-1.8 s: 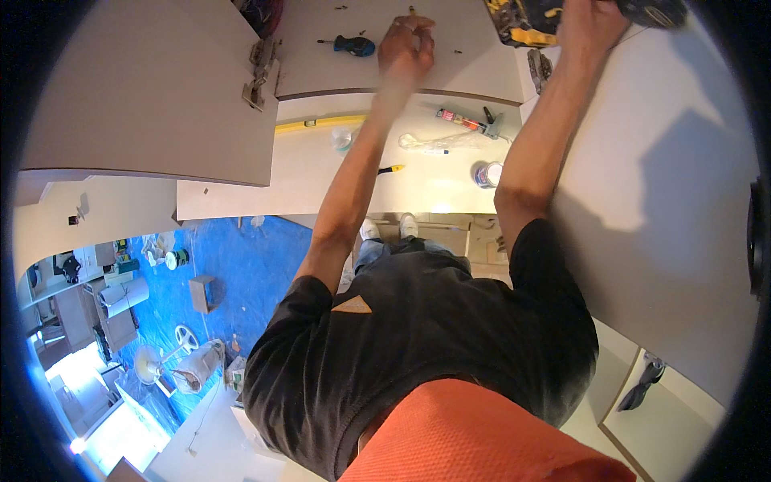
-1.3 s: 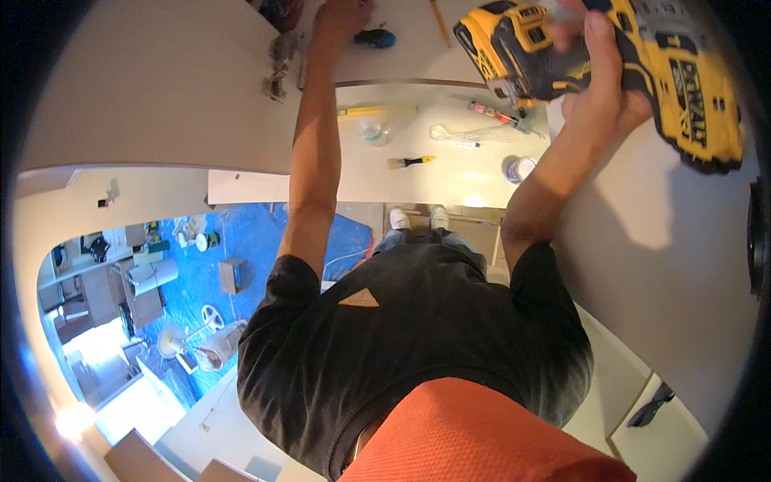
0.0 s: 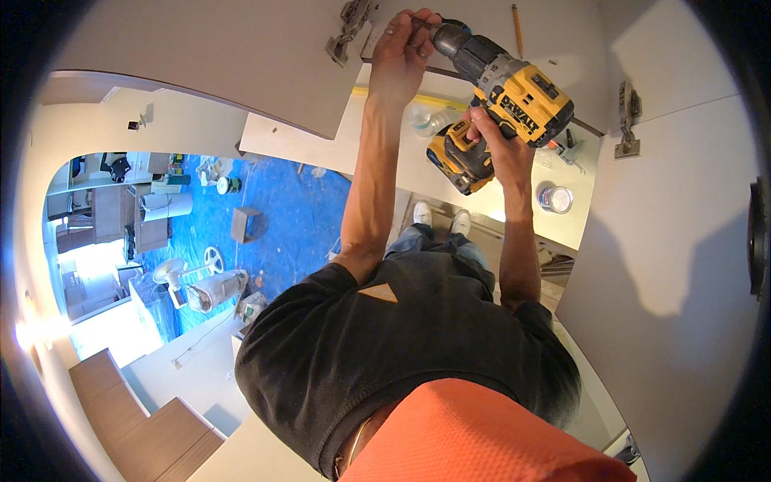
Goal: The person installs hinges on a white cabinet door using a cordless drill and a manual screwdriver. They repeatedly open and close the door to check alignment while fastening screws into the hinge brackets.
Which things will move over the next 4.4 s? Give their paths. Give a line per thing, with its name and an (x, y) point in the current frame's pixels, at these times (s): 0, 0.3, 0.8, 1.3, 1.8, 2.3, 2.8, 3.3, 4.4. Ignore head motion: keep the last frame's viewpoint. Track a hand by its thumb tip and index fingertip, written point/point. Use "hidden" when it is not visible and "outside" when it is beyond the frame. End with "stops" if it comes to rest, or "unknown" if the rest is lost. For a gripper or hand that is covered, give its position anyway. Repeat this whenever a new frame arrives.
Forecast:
yellow and black cordless drill: (506, 106) (480, 75) (465, 53) (461, 51) (455, 42) (453, 38) (453, 39) (454, 40) (602, 76)
white and woodgrain cabinet door: (217, 51) (217, 51) (217, 51) (217, 51) (217, 51) (217, 51) (217, 51) (217, 51) (351, 35)
left hand: (408, 23)/(411, 15) (379, 17)/(390, 8) (371, 15)/(383, 4) (369, 14)/(381, 4) (399, 53)/(399, 42) (404, 55)/(405, 44) (406, 54)/(408, 46) (403, 55)/(407, 47) (404, 96)/(388, 67)
right hand: (474, 112)/(477, 110) (461, 84)/(457, 86) (445, 68)/(442, 73) (442, 67)/(437, 68) (436, 62)/(427, 53) (435, 62)/(429, 55) (435, 62)/(428, 63) (432, 65)/(425, 59) (580, 57)/(580, 30)

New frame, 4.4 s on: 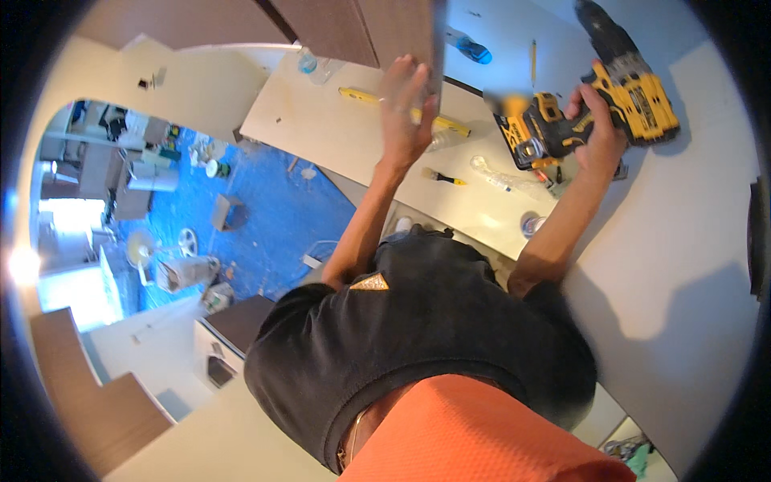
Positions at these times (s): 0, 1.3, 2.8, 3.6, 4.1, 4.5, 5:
yellow and black cordless drill: (602, 106) (615, 29) (591, 13) stops
white and woodgrain cabinet door: (404, 34) outside hidden hidden outside outside (440, 6)
left hand: (427, 101)/(421, 71) (482, 66)/(494, 47) outside outside unknown
right hand: (586, 91)/(589, 70) (598, 14)/(605, 16) (529, 5)/outside outside (462, 25)/(485, 14) (452, 30)/(479, 17) (461, 60)/(481, 45)

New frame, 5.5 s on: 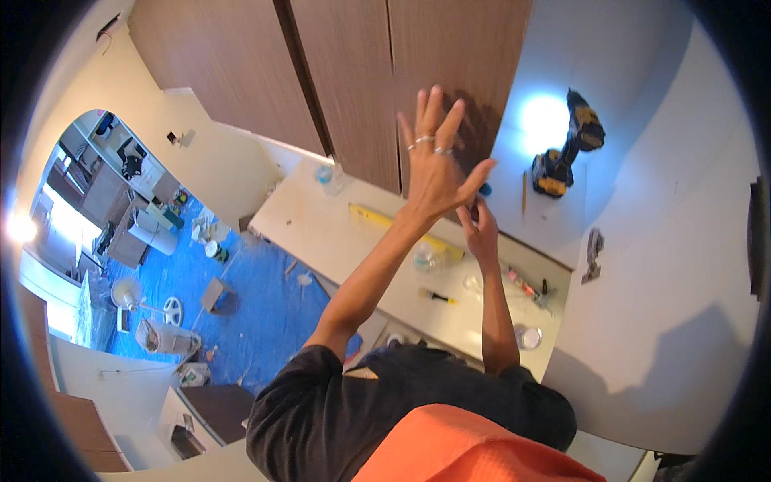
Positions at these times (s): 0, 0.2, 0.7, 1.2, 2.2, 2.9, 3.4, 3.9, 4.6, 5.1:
stubby blue and black screwdriver: (484, 189) (484, 189) (484, 189) (477, 179) (454, 174) stops
white and woodgrain cabinet door: (455, 72) (440, 143) (367, 135) (335, 127) (320, 134) (315, 130) (321, 127) (330, 128) (342, 133) (349, 135)
left hand: (487, 161)/(455, 107) (501, 161)/(473, 112) (414, 199)/(368, 149) (360, 188)/(318, 152) (355, 191)/(316, 163) (356, 196)/(326, 168) (362, 187)/(338, 169) (369, 186)/(335, 157) (373, 186)/(342, 156) (374, 184)/(345, 156)
right hand: (460, 207)/(469, 190) (457, 211)/(463, 196) (400, 242)/(416, 226) (476, 185)/(481, 171) (449, 176)/(450, 170) (452, 176)/(460, 169) (459, 175)/(461, 169) (456, 179)/(457, 175) (454, 168)/(456, 168) (451, 170)/(456, 167)

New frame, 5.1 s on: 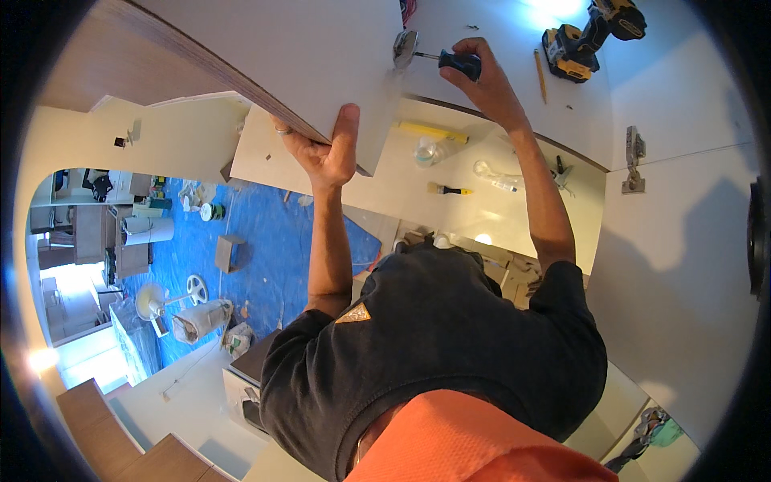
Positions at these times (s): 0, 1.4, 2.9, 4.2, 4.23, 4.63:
white and woodgrain cabinet door: (289, 58) outside (284, 51) (241, 50) (242, 49) (243, 42)
left hand: (348, 111)/(293, 87) (521, 45)/(528, 9) (349, 106)/(289, 85) (335, 110)/(315, 101) (335, 111)/(316, 102) (334, 109)/(311, 96)
right hand: (446, 61)/(451, 55) (489, 66)/(482, 60) (453, 48)/(447, 54) (451, 65)/(452, 53) (453, 67)/(453, 54) (445, 67)/(446, 56)

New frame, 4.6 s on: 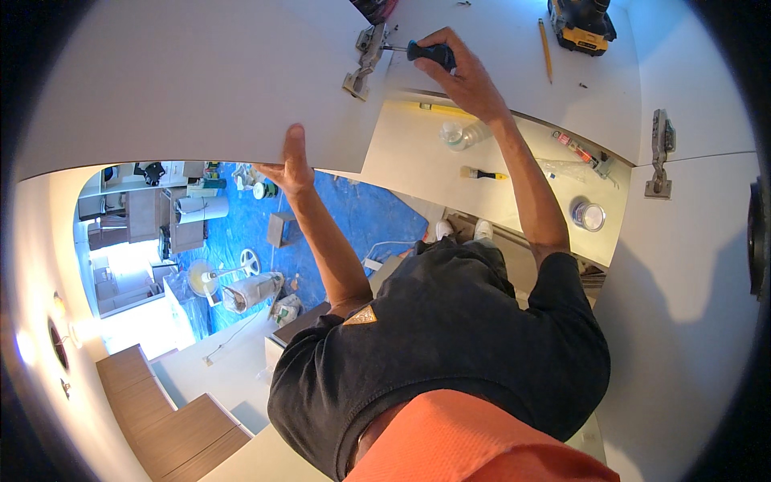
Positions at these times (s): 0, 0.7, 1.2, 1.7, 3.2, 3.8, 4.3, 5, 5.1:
stubby blue and black screwdriver: (426, 52) (426, 56) (421, 59) (422, 61) (427, 63) (427, 50) (428, 47) (425, 44) (428, 32)
white and woodgrain cabinet door: (205, 87) (198, 101) (199, 111) (197, 123) (210, 141) (212, 124) (208, 118) (207, 112) (201, 113)
left hand: (297, 123)/(277, 113) (292, 134)/(266, 121) (286, 151)/(273, 131) (282, 166)/(275, 142) (291, 158)/(270, 152) (290, 148)/(262, 146) (291, 147)/(262, 147) (298, 146)/(279, 145) (300, 140)/(260, 143)
right hand: (417, 55)/(421, 42) (419, 66)/(424, 54) (414, 68)/(421, 52) (408, 69)/(417, 52) (426, 73)/(422, 54) (421, 56)/(420, 41) (422, 53)/(419, 37) (411, 40)/(409, 46) (406, 41)/(405, 37)

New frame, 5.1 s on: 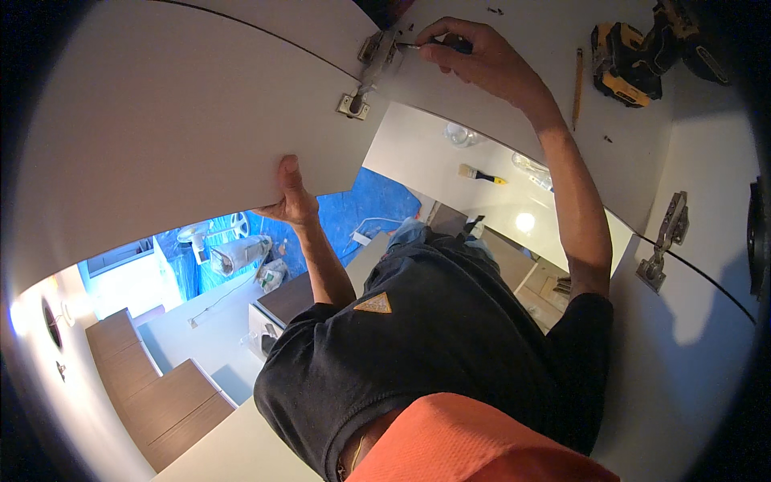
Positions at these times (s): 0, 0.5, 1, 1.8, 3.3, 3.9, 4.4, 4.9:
stubby blue and black screwdriver: (448, 45) (441, 43) hidden hidden (460, 49) (455, 50) (450, 60) (444, 50)
white and woodgrain cabinet door: (181, 127) (187, 121) (376, 82) outside (188, 71) (192, 98) (195, 106) (184, 110)
left hand: (288, 157)/(246, 158) (285, 147)/(242, 143) (448, 127)/(340, 110) (544, 106)/(470, 47) (316, 142)/(280, 128) (314, 152)/(282, 137) (313, 161)/(288, 149) (311, 160)/(282, 146)
right hand: (420, 53)/(420, 45) (419, 42)/(422, 42) (431, 62)/(429, 52) (488, 77)/(487, 62) (432, 56)/(432, 41) (428, 54)/(426, 43) (428, 51)/(430, 50) (422, 63)/(425, 44)

